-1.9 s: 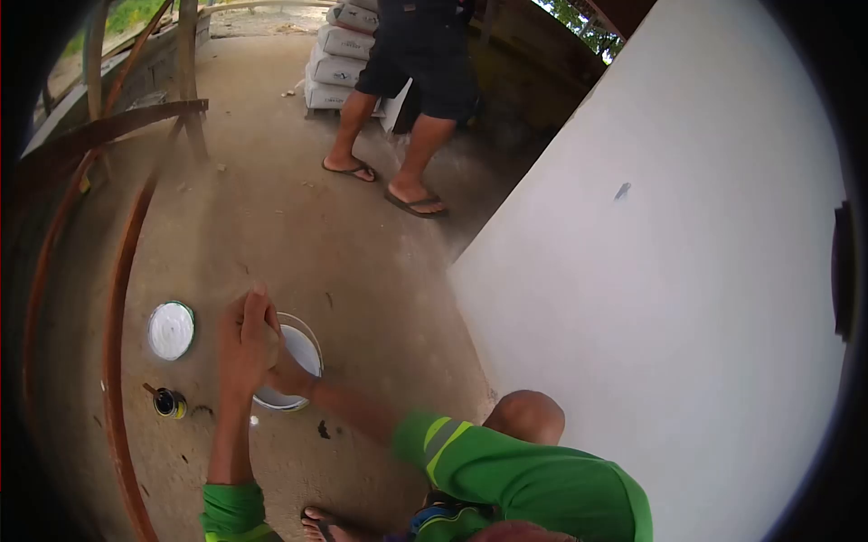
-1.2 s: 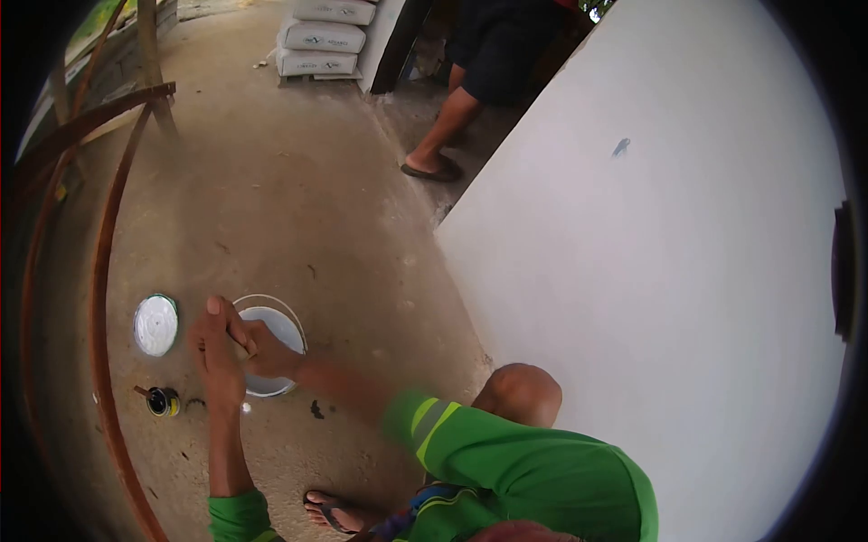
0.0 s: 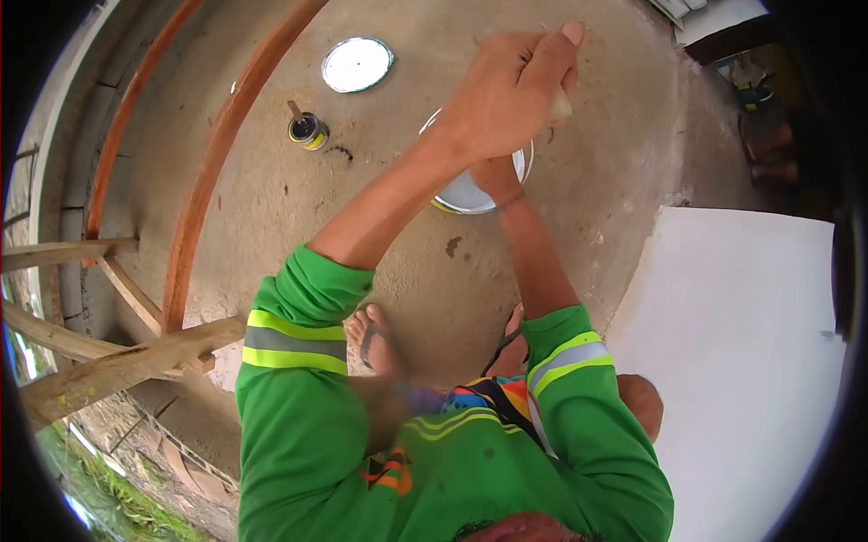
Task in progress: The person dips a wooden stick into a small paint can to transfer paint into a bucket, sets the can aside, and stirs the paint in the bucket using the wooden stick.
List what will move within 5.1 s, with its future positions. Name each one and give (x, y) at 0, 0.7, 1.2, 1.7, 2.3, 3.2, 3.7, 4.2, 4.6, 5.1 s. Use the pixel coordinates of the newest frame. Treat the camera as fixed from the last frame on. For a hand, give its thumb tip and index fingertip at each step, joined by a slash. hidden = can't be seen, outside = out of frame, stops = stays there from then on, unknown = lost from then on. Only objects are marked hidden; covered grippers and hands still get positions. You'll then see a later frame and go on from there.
small green and yellow can of black paint: (308, 131) (308, 131) (306, 136) (309, 129) (448, 101) (477, 138) (473, 137) (455, 130) (429, 128) (435, 127)
small reddish-brown stick: (296, 112) (296, 112) (299, 114) (305, 107) (498, 68) (519, 129) (518, 137) (509, 135) (547, 115) (483, 172)
long pale wooden stirring stick: (557, 108) (554, 108) (539, 84) stops
left hand: (576, 39)/(559, 100) (431, 20)/(454, 28) (320, 151)/(288, 137) (327, 144)/(294, 122) (456, 143)/(429, 70) (481, 180)/(464, 116) (473, 173)/(463, 116) (456, 164)/(441, 109) (437, 162)/(412, 108) (445, 165)/(413, 105)
right hand: (456, 137)/(471, 96) (502, 122)/(496, 112) (675, 74)/(684, 58) (641, 55)/(635, 31) (517, 56)/(521, 34) (547, 138)/(549, 130) (541, 129)/(539, 129) (555, 138)/(546, 145) (612, 124)/(597, 128) (508, 172)/(512, 169)

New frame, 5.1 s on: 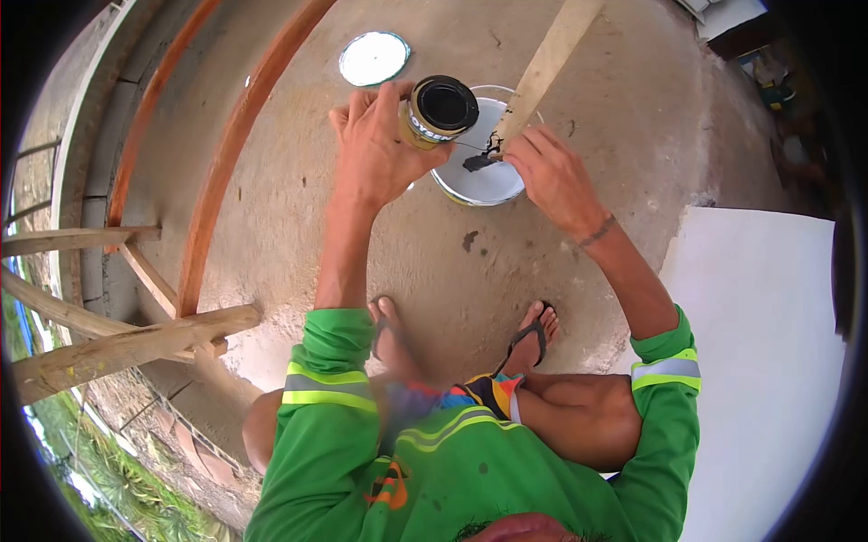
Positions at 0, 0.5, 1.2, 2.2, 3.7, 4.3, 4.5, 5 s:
small green and yellow can of black paint: (438, 112) (437, 112) (442, 113) (449, 115) (491, 136) (481, 130) (463, 124) (439, 114)
small reddish-brown stick: (490, 159) (485, 153) (497, 155) (514, 162) (523, 127) (525, 137) (525, 126) (510, 148)
left hand: (447, 150)/(413, 90) (446, 149)/(413, 90) (451, 150)/(419, 87) (451, 148)/(433, 92) (483, 172)/(478, 111) (469, 161)/(465, 107) (458, 153)/(447, 102) (443, 148)/(425, 93)
right hand: (514, 158)/(518, 155) (518, 163)/(521, 161) (530, 159)/(532, 157) (548, 164)/(552, 162) (548, 136)/(541, 123) (553, 132)/(546, 140) (575, 123)/(565, 130) (541, 140)/(542, 138)

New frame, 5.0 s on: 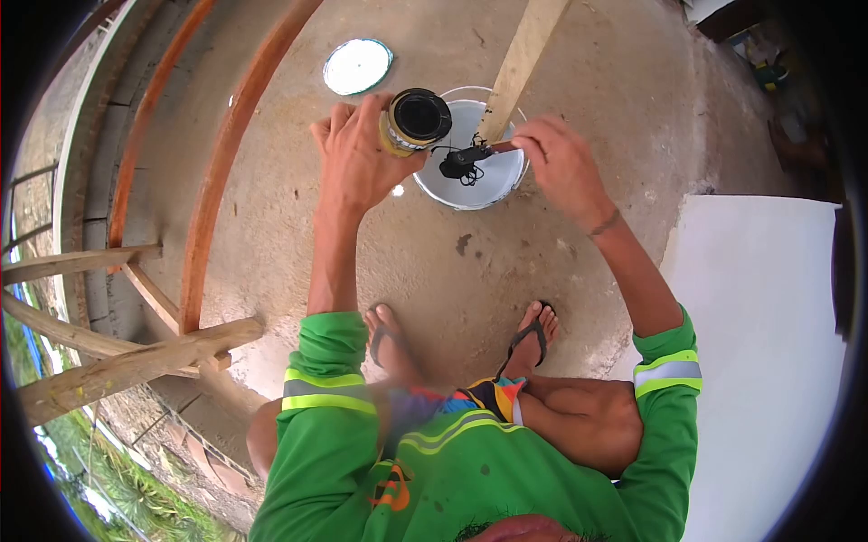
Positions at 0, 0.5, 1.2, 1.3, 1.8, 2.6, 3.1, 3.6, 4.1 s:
small green and yellow can of black paint: (414, 122) (419, 127) (417, 127) (417, 127) (431, 135) (422, 125) (466, 144) (440, 150) (426, 138)
small reddish-brown stick: (488, 150) (475, 153) (481, 157) (482, 158) (512, 137) (528, 139) (561, 142) (518, 129) (517, 138)
left hand: (420, 156)/(397, 101) (423, 160)/(400, 110) (421, 162)/(399, 105) (423, 162)/(400, 106) (432, 171)/(415, 116) (431, 160)/(403, 108) (482, 199)/(415, 96) (416, 249)/(379, 140) (442, 179)/(374, 113)
right hand: (520, 140)/(522, 138) (509, 159)/(511, 156) (505, 165)/(508, 162) (507, 165)/(509, 164) (553, 126)/(551, 124) (578, 131)/(575, 126) (563, 136)/(559, 132) (566, 125)/(565, 121) (550, 133)/(550, 130)

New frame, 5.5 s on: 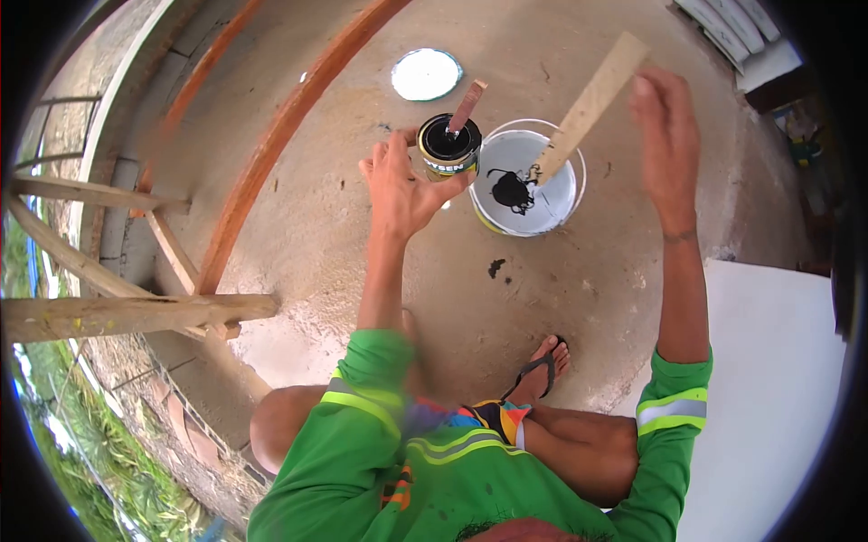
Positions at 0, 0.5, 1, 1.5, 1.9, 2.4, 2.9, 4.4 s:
small green and yellow can of black paint: (449, 148) (400, 124) (401, 122) (378, 96) (365, 72) (375, 96) (404, 178) (400, 185)
small reddish-brown stick: (465, 108) (409, 81) (398, 67) (373, 34) (362, 16) (376, 40) (405, 161) (402, 167)
long pale wooden stirring stick: (587, 111) (587, 111) (579, 107) (577, 128) (573, 132) (600, 136) (580, 101) (589, 180)
left hand: (468, 179)/(423, 136) (427, 150)/(370, 120) (416, 135)/(375, 124) (395, 104)/(347, 99) (386, 75)/(329, 72) (394, 109)/(343, 92) (420, 192)/(388, 172) (647, 121)/(609, 167)
right hand: (637, 83)/(639, 75) (648, 126)/(651, 136) (594, 99)/(595, 97) (557, 124)/(558, 123) (555, 125)/(555, 123) (589, 119)/(586, 121) (536, 102)/(541, 110) (524, 161)/(536, 151)

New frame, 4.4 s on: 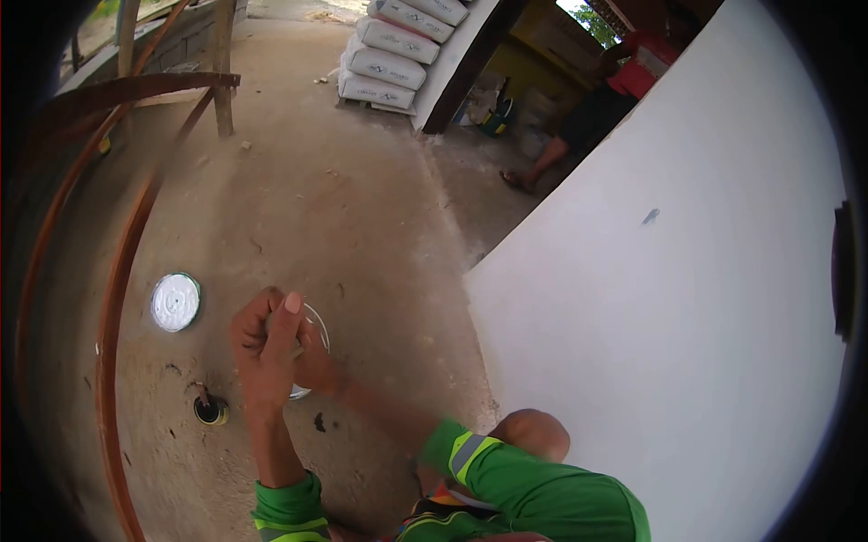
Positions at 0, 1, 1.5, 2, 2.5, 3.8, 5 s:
long pale wooden stirring stick: (294, 341) hidden hidden (272, 362) (290, 360) hidden hidden
left hand: (291, 294)/(293, 331) (282, 288)/(279, 332) (269, 285)/(268, 329) (239, 308)/(251, 352) (268, 314)/(276, 351) (305, 322)/(294, 346) (282, 302)/(282, 342)
right hand: (265, 347)/(269, 335) (262, 354)/(265, 345) (259, 359)/(263, 348) (250, 366)/(253, 359) (258, 362)/(270, 351) (263, 346)/(264, 352) (264, 361)/(266, 351)

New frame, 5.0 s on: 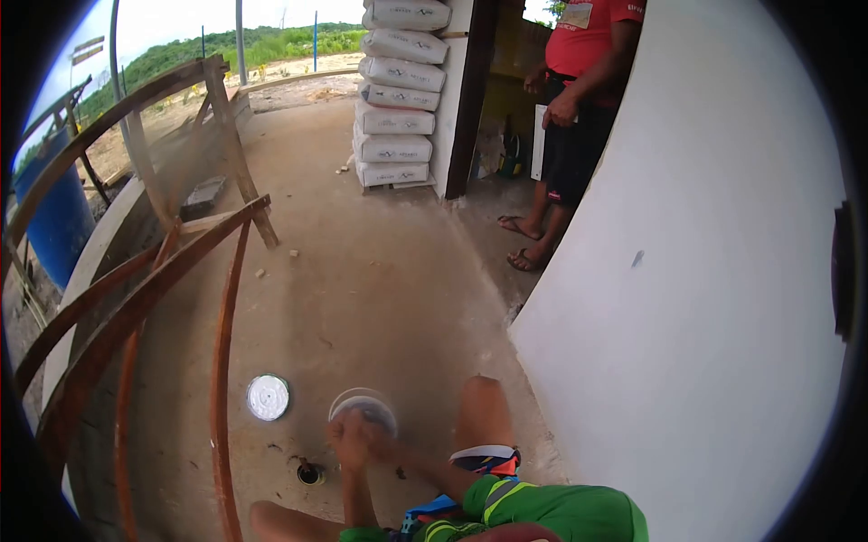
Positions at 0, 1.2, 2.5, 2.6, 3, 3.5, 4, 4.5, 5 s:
left hand: (352, 409)/(357, 432) (367, 426)/(371, 449) (362, 417)/(364, 442) (369, 421)/(369, 444) (342, 420)/(349, 443) (356, 404)/(353, 428) (348, 394)/(352, 411) (99, 325)/(82, 315) (104, 317)/(89, 333)
right hand: (349, 439)/(349, 432) (349, 446)/(349, 437) (352, 442)/(348, 432) (352, 442)/(349, 433) (345, 441)/(345, 432) (339, 429)/(342, 422) (340, 422)/(339, 412) stops

